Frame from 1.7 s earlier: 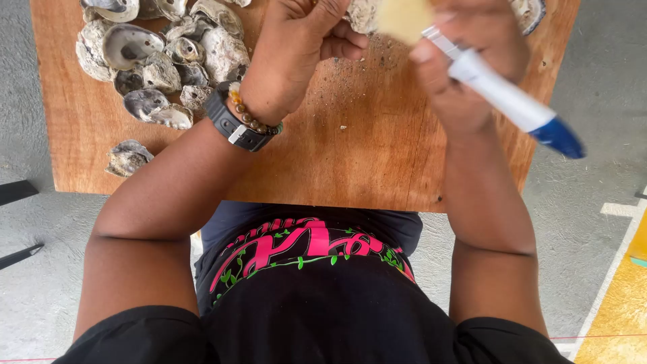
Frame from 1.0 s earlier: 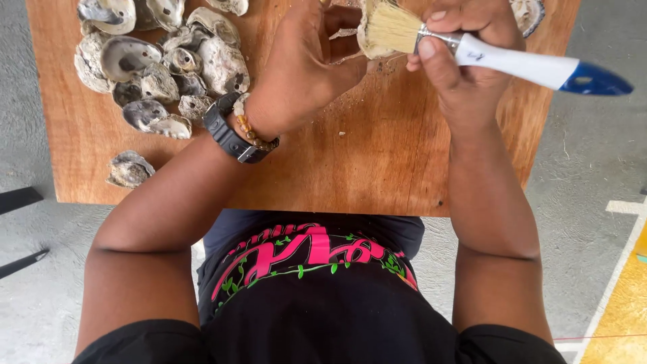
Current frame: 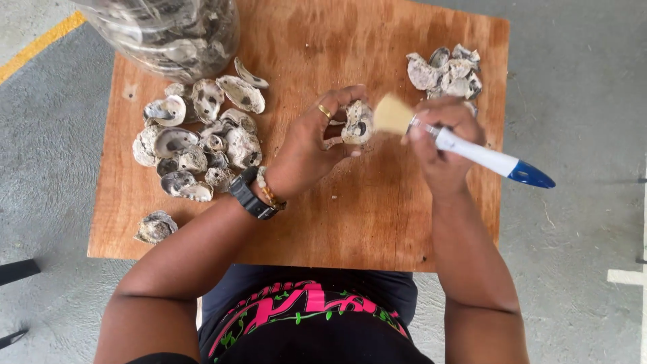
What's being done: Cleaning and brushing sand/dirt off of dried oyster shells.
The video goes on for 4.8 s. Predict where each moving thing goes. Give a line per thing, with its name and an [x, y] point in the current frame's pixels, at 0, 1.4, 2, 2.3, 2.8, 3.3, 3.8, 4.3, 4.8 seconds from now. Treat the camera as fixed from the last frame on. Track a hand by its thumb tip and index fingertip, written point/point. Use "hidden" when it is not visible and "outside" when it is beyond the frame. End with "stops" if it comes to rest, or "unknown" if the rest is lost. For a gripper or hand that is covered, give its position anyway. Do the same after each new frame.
paintbrush with white and blue handle: [461, 147] [450, 147] [446, 141] [437, 145] [429, 143] [431, 143] [432, 142] [425, 157] [428, 150]
left hand: [361, 153]/[363, 89] [347, 131]/[352, 127] [345, 118]/[344, 113] [346, 118]/[342, 119] [343, 118]/[341, 119] [345, 121]/[342, 122] [345, 123]/[343, 118] [341, 126]/[341, 122] [346, 132]/[344, 127]
right hand: [416, 122]/[420, 120] [407, 122]/[419, 118] [408, 111]/[418, 111] [398, 119]/[407, 117] [387, 115]/[396, 116] [386, 118]/[399, 120] [388, 115]/[399, 119] [378, 140]/[383, 139] [378, 128]/[388, 128]

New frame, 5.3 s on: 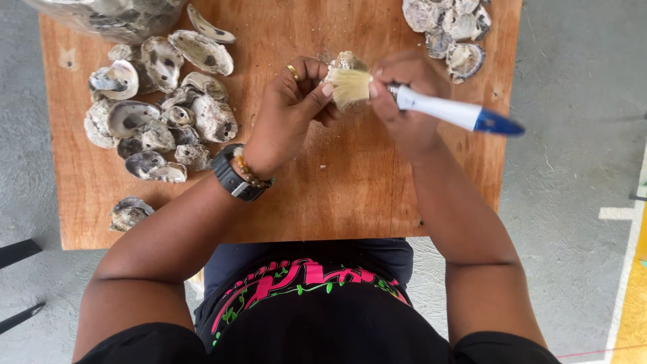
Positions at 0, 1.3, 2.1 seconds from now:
paintbrush with white and blue handle: [425, 104] [445, 95] [469, 88]
rough rounded oyster shell: [346, 73] [331, 72] [348, 78]
left hand: [330, 86]/[332, 82] [315, 78]/[315, 70] [333, 78]/[333, 79]
right hand: [372, 76]/[380, 79] [398, 61]/[410, 57] [424, 62]/[428, 64]

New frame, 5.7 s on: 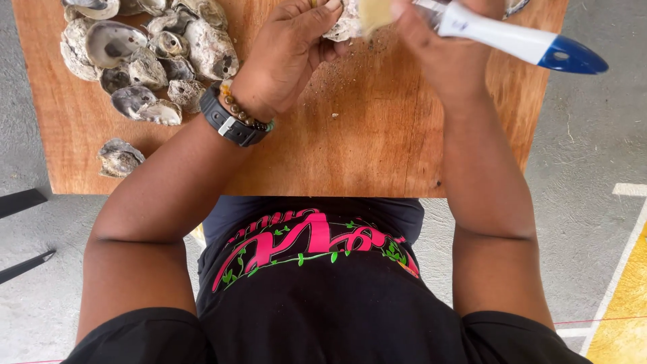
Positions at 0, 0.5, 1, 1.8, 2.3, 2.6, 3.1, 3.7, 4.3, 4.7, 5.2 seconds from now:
paintbrush with white and blue handle: [480, 28] [495, 13] [507, 16] [461, 25] [505, 15] [477, 27] [477, 18] [497, 11] [451, 55] [444, 48] [435, 40]
long ridged oyster shell: [346, 20] [350, 14] [351, 12] [354, 11] [352, 12] [351, 17] [355, 12] [354, 6] [346, 11] [350, 4] [352, 8]
left hand: [332, 3]/[348, 14] outside outside/[341, 3] outside/[351, 13] outside/[343, 4] outside/[349, 8] outside/[342, 9] outside/[338, 9] outside/[341, 10] outside/[340, 5] [349, 34]/outside
right hand: [406, 4]/[421, 0] outside outside outside outside outside/[424, 8] outside outside [393, 21]/[408, 16] unknown

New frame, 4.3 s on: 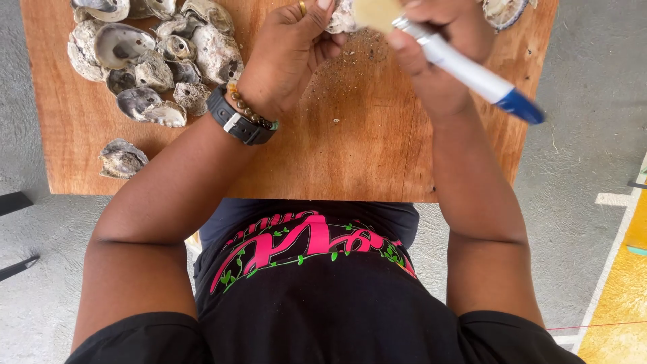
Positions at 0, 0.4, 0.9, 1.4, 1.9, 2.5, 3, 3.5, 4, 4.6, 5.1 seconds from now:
paintbrush with white and blue handle: [445, 58] [438, 51] [430, 43] [430, 61] [409, 68] [454, 58] [478, 54] [436, 62] [483, 53] [481, 47] [453, 59]
long ridged oyster shell: [344, 16] [347, 10] [349, 13] [356, 18] [345, 14] [343, 5] [344, 9] [340, 12] [328, 4] [349, 7] [347, 11]
left hand: [322, 1]/[339, 15] [326, 4]/[338, 10] [347, 38]/outside [344, 51]/outside [340, 51]/outside [346, 31]/outside [341, 29]/outside [346, 33]/[340, 4] outside [350, 31]/[357, 7] [350, 33]/[347, 8]

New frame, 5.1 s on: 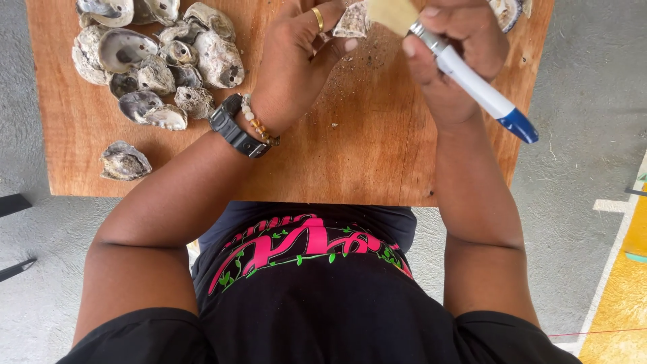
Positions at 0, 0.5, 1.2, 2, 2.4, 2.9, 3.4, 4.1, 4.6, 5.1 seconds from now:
paintbrush with white and blue handle: [455, 68] [433, 70] [432, 81] [445, 75] [455, 52] [464, 52] [472, 56] [485, 48] [499, 56] [497, 65]
long ridged oyster shell: [353, 20] [337, 6] [357, 15] [361, 8] [359, 15] [374, 32] [351, 32] [347, 38] [349, 47] [352, 46]
left hand: [355, 41]/[353, 17] [337, 18]/[333, 31] [325, 11]/[343, 33] [332, 17]/[349, 27] [325, 19]/[345, 25] [366, 65]/outside [351, 58]/outside [353, 66]/[345, 24] [358, 73]/[353, 34] [359, 76]/[358, 31]
right hand: [403, 27]/[420, 21] [394, 45]/[414, 27] [379, 58]/[391, 58] [411, 37]/[418, 30] [415, 19]/[420, 16] [391, 43]/[392, 46] [415, 39]/[414, 25] [413, 16]/[421, 10] [436, 14]/[441, 17] [451, 25]/[435, 29]

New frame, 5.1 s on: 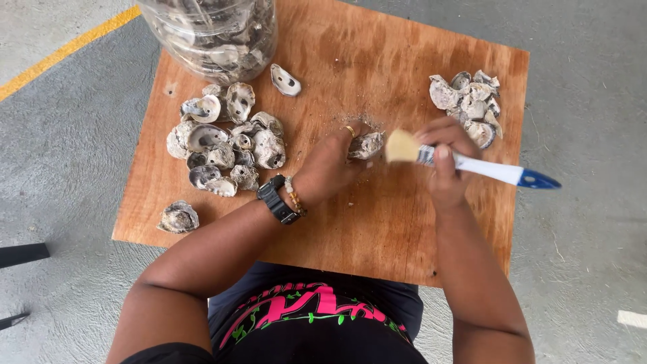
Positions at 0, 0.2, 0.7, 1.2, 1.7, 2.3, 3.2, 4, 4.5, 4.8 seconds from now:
paintbrush with white and blue handle: [471, 165] [445, 161] [447, 159] [449, 156] [453, 152] [424, 153] [514, 121] [545, 122] [420, 144] [447, 132]
small narrow oyster shell with hole: [285, 81] [285, 81] [285, 81] [285, 81] [285, 81] [285, 81] [285, 81] [308, 99] [323, 110] [350, 109]
left hand: [372, 166]/[372, 137] [370, 173]/[378, 145] [372, 170]/[377, 143] [370, 169]/[373, 143] [367, 165]/[363, 141] [368, 167]/[366, 134] [299, 94]/[291, 82] [266, 87]/[269, 86] [321, 95]/[339, 100] [343, 121]/[351, 109]
right hand: [436, 138]/[426, 139] [414, 150]/[400, 150] [408, 144]/[411, 145] [412, 134]/[415, 141] [420, 126]/[422, 132] [394, 145]/[390, 129] [497, 118]/[505, 116] [538, 105]/[551, 108] [388, 132]/[395, 117] [400, 124]/[404, 117]

